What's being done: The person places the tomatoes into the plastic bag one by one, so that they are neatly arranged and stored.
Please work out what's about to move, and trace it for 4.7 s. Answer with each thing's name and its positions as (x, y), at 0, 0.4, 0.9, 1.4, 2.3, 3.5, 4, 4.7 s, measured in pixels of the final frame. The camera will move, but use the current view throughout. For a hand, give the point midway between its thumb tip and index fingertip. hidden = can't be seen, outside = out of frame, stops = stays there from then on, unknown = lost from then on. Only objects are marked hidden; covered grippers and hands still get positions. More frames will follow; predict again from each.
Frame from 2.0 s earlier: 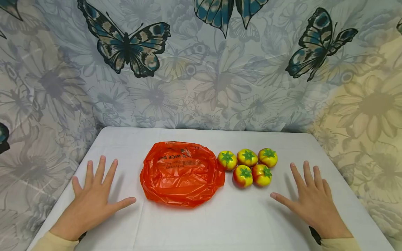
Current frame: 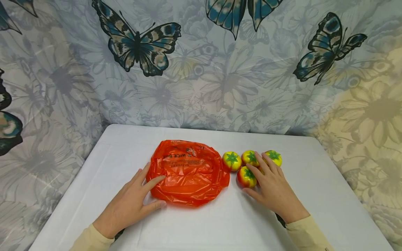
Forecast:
yellow-red tomato: (247, 178) (247, 177) (246, 176) (235, 168) (185, 156) (170, 157) stops
right hand: (252, 179) (252, 179) (250, 178) (238, 171) (187, 157) (172, 158) (172, 158) (215, 163)

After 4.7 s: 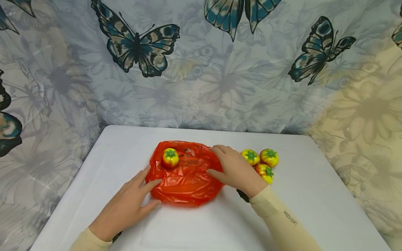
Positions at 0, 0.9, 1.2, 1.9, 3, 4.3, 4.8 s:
yellow-red tomato: (264, 174) (264, 175) (264, 175) (263, 174) (239, 156) (192, 155) (189, 155)
right hand: (214, 162) (269, 173) (270, 173) (267, 173) (242, 156) (194, 155) (191, 154)

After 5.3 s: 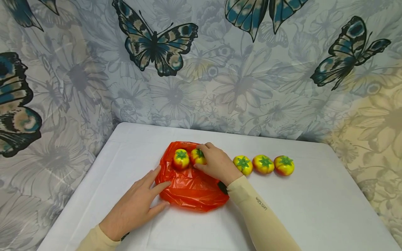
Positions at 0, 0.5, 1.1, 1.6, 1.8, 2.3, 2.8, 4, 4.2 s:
right hand: (201, 157) (201, 158) (217, 158) (267, 156) (281, 156) (292, 161) (289, 163) (291, 158) (284, 157)

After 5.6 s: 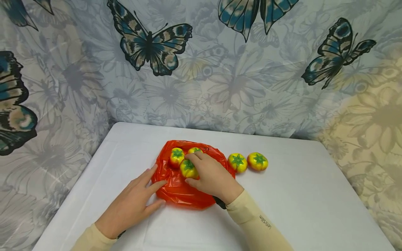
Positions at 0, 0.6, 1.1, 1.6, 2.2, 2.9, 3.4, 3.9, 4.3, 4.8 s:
yellow-red tomato: (189, 169) (177, 176) (175, 179) (175, 180) (179, 179) stops
right hand: (191, 170) (178, 176) (176, 180) (176, 182) (191, 174) (253, 154) (258, 157) (257, 159) (258, 158) (261, 153)

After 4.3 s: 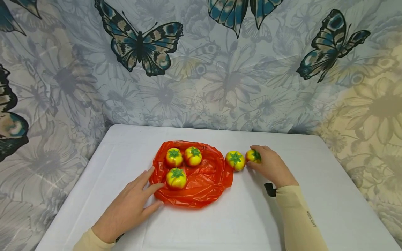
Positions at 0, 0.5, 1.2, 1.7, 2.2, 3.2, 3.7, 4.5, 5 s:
yellow-red tomato: (254, 157) (256, 152) (233, 155) (209, 163) (199, 174) (194, 182) stops
right hand: (255, 155) (258, 151) (235, 155) (209, 164) (199, 174) (194, 184) (194, 185) (195, 185) (210, 167)

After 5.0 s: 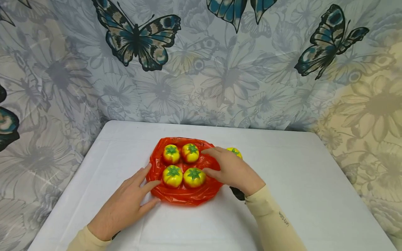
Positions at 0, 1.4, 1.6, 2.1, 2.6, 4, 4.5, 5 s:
yellow-red tomato: (234, 155) (231, 156) (231, 156) (233, 153) (232, 151) (208, 155) (205, 157) (205, 158)
right hand: (208, 164) (234, 154) (234, 154) (235, 152) (233, 150) (208, 156) (206, 158) (206, 159)

